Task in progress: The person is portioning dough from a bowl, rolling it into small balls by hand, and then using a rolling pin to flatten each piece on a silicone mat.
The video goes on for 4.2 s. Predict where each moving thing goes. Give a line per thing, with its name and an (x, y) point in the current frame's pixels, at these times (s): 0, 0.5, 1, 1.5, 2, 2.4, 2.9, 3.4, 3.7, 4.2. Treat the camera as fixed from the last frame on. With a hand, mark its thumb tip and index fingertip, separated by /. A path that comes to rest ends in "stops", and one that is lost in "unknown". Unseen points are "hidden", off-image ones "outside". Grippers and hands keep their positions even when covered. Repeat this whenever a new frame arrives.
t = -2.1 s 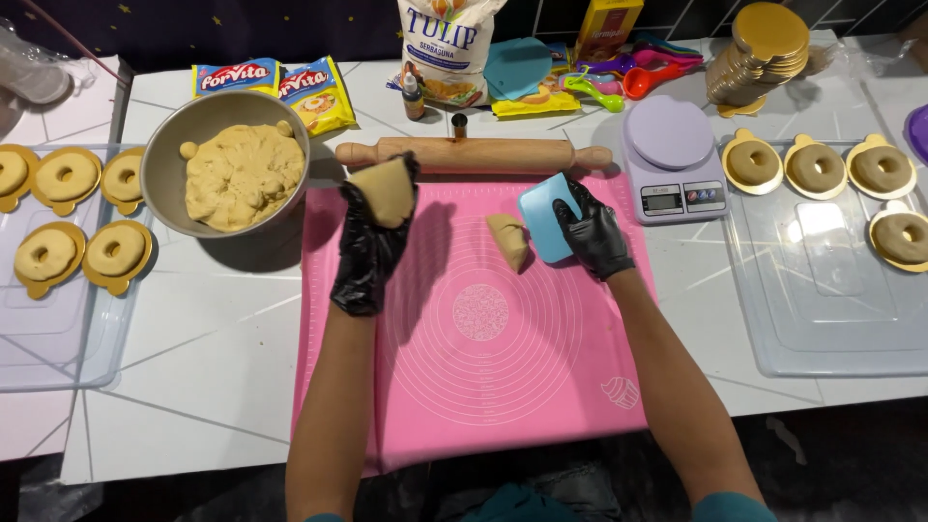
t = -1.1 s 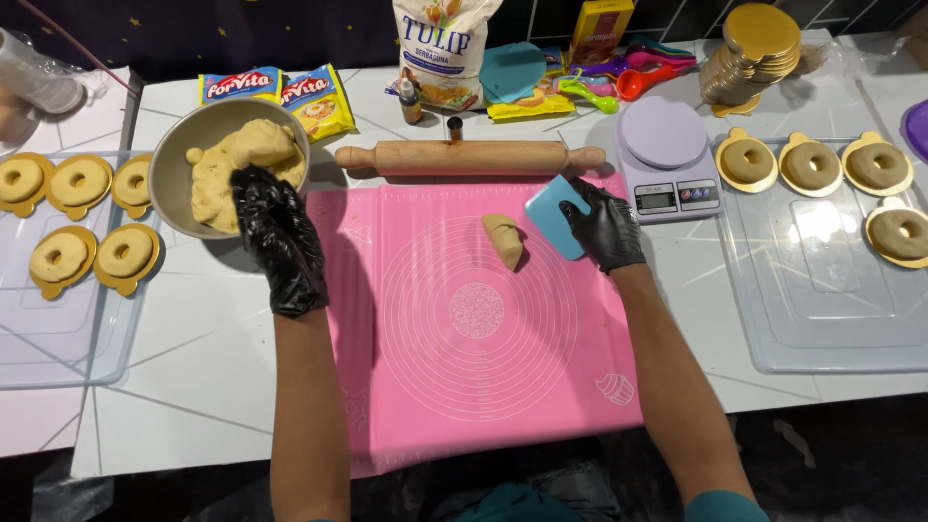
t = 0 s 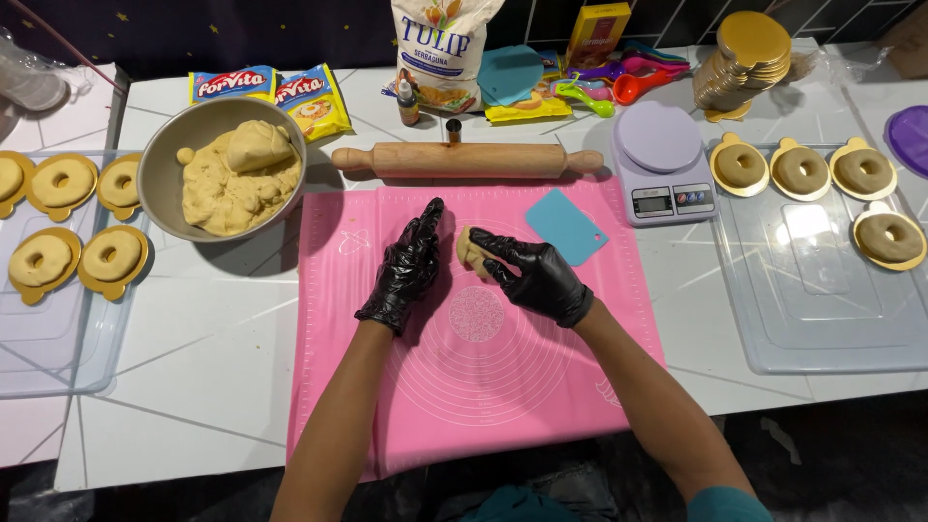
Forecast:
wooden rolling pin: (468, 161) (468, 161) (469, 167) (472, 229) (483, 245) (493, 274) (489, 256) (485, 226) (495, 256) (492, 244)
left hand: (435, 245)/(441, 209) (436, 242)/(437, 206) (426, 208)/(403, 187) (424, 201)/(377, 161) (442, 242)/(402, 193) (449, 301)/(409, 249) (446, 259)/(403, 213) (432, 189)/(389, 151) (450, 263)/(415, 222) (445, 237)/(411, 203)
right hand: (484, 262)/(474, 236) (502, 200)/(504, 155) (487, 189)/(491, 140) (491, 243)/(489, 197) (506, 266)/(515, 196) (523, 314)/(527, 239) (513, 268)/(524, 211) (505, 205)/(521, 159) (519, 281)/(528, 231) (520, 235)/(519, 197)

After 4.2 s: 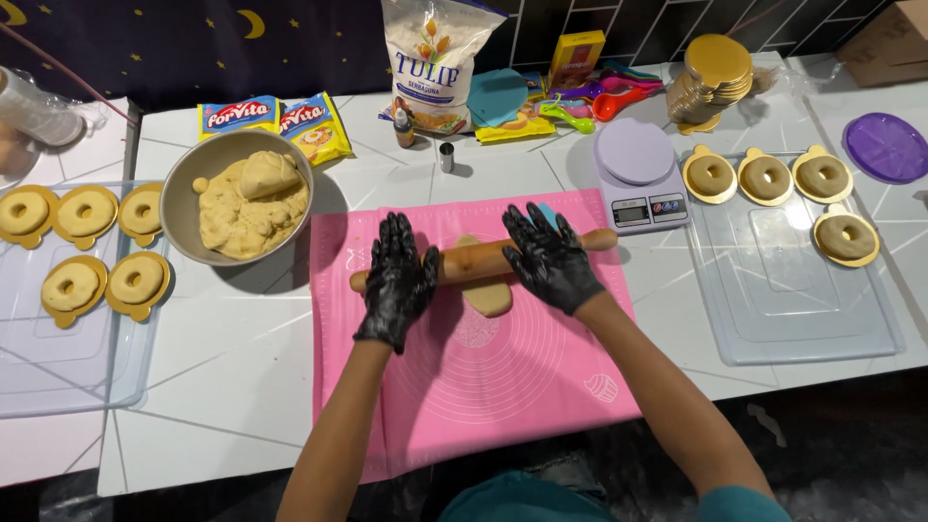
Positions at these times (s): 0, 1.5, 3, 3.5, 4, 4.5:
wooden rolling pin: (483, 261) (490, 262) (490, 286) (491, 309) (487, 282) (490, 289)
left hand: (440, 257)/(409, 226) (449, 228)/(412, 200) (438, 318)/(411, 284) (444, 332)/(411, 286) (436, 287)/(409, 256) (433, 286)/(403, 253)
right hand: (507, 252)/(505, 218) (514, 209)/(535, 205) (539, 304)/(546, 250) (535, 321)/(553, 267) (532, 273)/(553, 251) (546, 275)/(554, 241)

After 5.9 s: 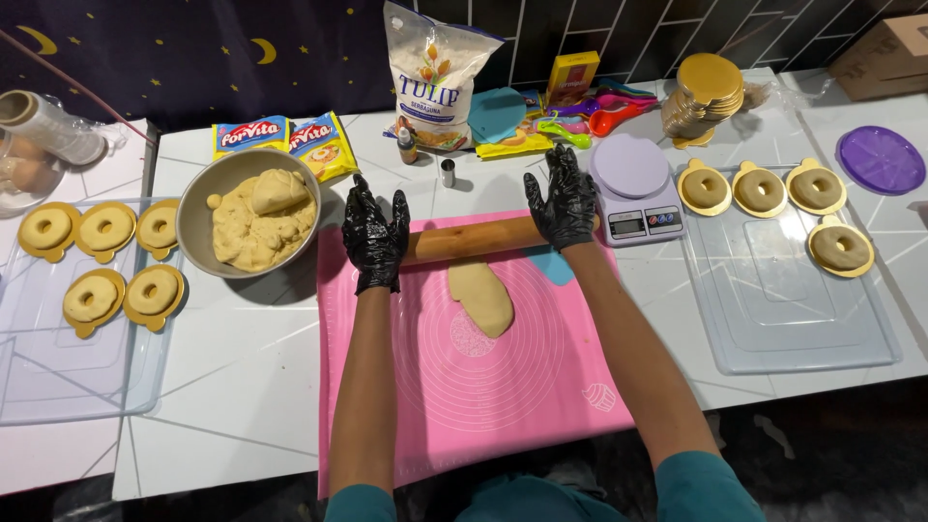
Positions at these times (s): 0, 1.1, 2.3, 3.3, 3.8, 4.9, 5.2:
wooden rolling pin: (471, 239) (481, 303) (475, 263) (478, 305) (469, 254) (483, 317) (475, 277)
left hand: (401, 195)/(359, 182) (427, 327)/(384, 293) (415, 251)/(368, 221) (420, 323)/(380, 292) (399, 231)/(367, 210) (425, 340)/(376, 308) (416, 274)/(369, 247)
right hand: (527, 176)/(548, 150) (543, 310)/(561, 265) (528, 242)/(556, 203) (533, 309)/(553, 257) (517, 211)/(542, 176) (538, 327)/(568, 276) (527, 260)/(559, 211)

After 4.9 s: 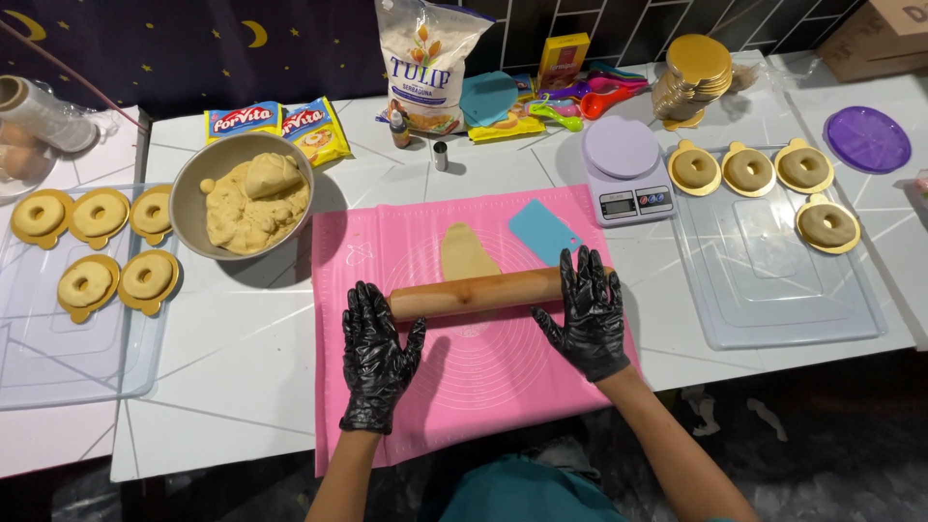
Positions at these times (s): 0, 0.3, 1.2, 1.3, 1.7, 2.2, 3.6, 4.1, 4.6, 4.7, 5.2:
wooden rolling pin: (478, 294) (471, 257) (479, 294) (483, 302) (476, 269) (478, 254) (474, 263) (477, 302) (476, 260) (475, 252) (476, 277)
left hand: (422, 318)/(374, 287) (412, 254)/(365, 229) (432, 324)/(376, 288) (438, 340)/(378, 306) (426, 275)/(382, 248) (423, 248)/(384, 225) (411, 247)/(380, 231) (420, 318)/(385, 287) (407, 244)/(381, 225) (404, 230)/(381, 215) (412, 280)/(383, 258)
right hand: (533, 304)/(562, 252) (521, 239)/(553, 190) (537, 299)/(570, 248) (547, 301)/(575, 257) (532, 247)/(558, 206) (532, 228)/(559, 189) (527, 229)/(546, 196) (538, 306)/(556, 260) (528, 225)/(553, 186) (527, 213)/(553, 176) (533, 268)/(560, 222)

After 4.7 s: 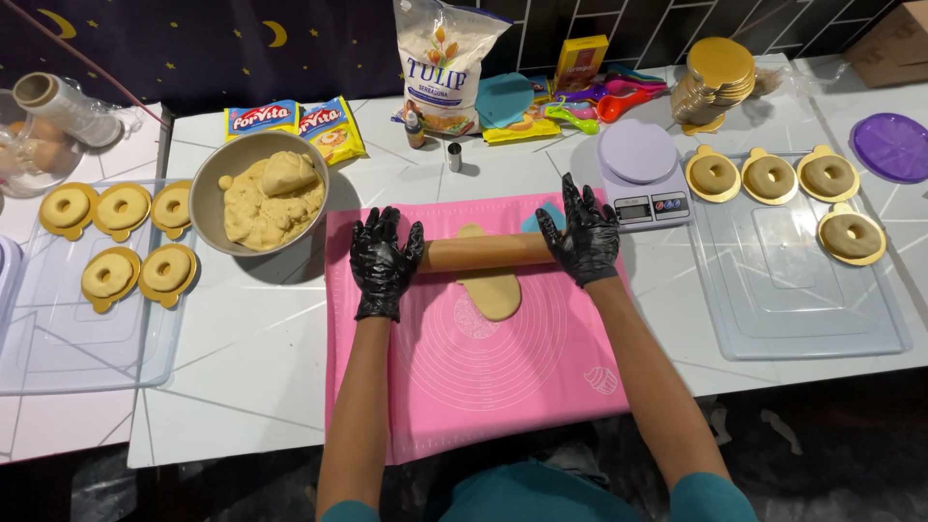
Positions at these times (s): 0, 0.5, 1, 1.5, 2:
wooden rolling pin: (487, 252) (487, 278) (490, 289) (483, 243) (489, 268)
left hand: (417, 229)/(395, 214) (424, 279)/(395, 256) (430, 298)/(391, 270) (416, 210)/(382, 197) (426, 263)/(386, 237)
right hand: (540, 214)/(567, 178) (545, 270)/(574, 224) (551, 283)/(577, 238) (542, 201)/(565, 167) (551, 255)/(571, 213)

